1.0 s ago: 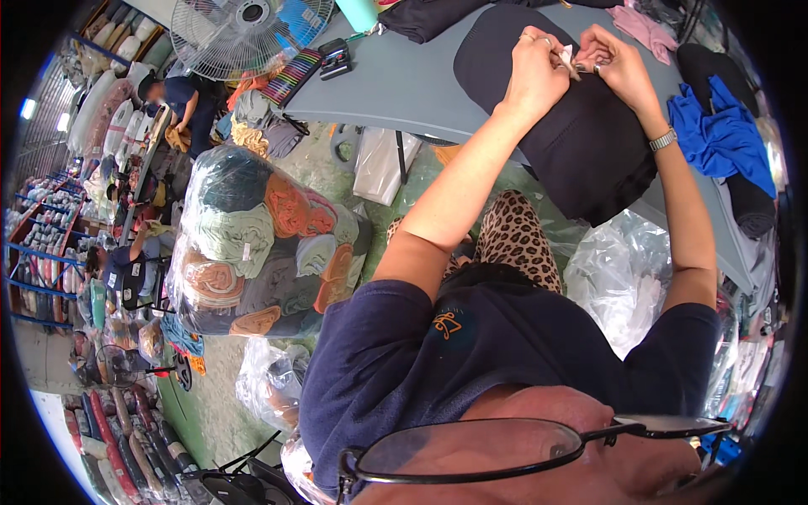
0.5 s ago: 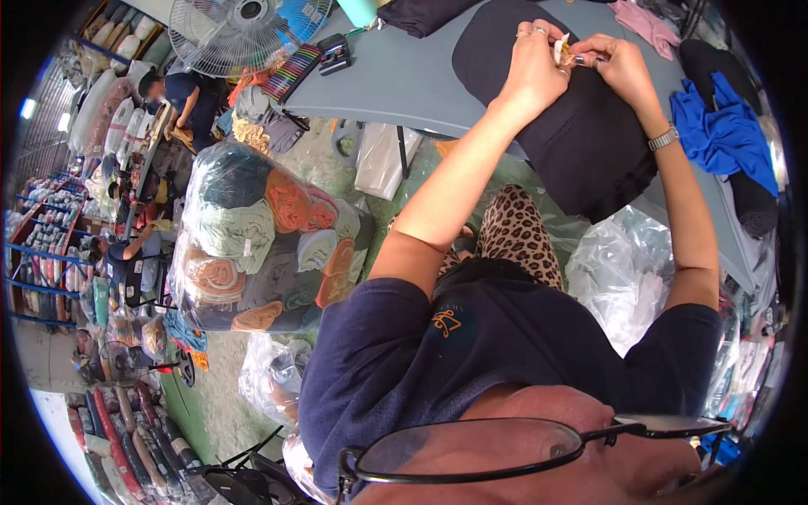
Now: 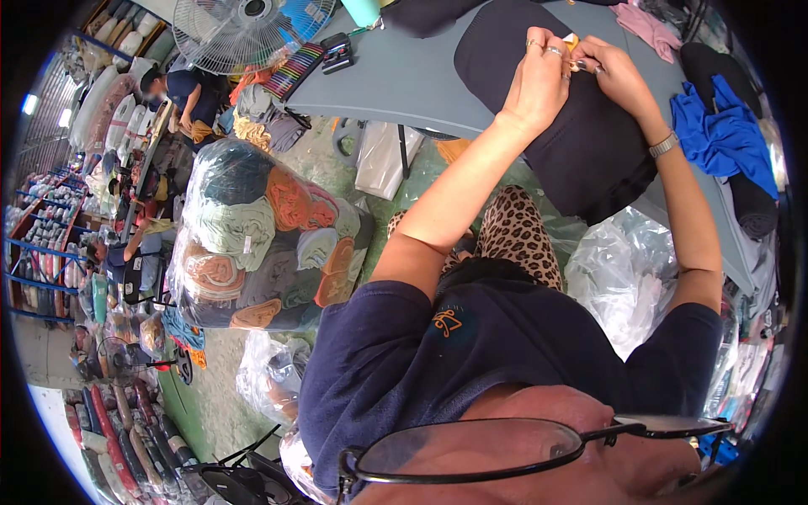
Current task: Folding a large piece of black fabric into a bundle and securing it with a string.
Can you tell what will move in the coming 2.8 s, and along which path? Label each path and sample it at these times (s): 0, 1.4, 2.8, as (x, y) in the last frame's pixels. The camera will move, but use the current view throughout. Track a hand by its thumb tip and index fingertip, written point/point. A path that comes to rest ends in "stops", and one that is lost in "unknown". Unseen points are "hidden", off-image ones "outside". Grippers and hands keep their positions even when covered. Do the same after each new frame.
rolled black fabric bundle: (562, 110) (562, 110) (443, 224)
yellow fabric string: (572, 50) (560, 74) (434, 195)
left hand: (562, 68)/(565, 58) (533, 99)/(533, 96) (400, 243)/(423, 243)
right hand: (583, 58)/(575, 53) (593, 55)/(597, 52) (473, 224)/(462, 209)

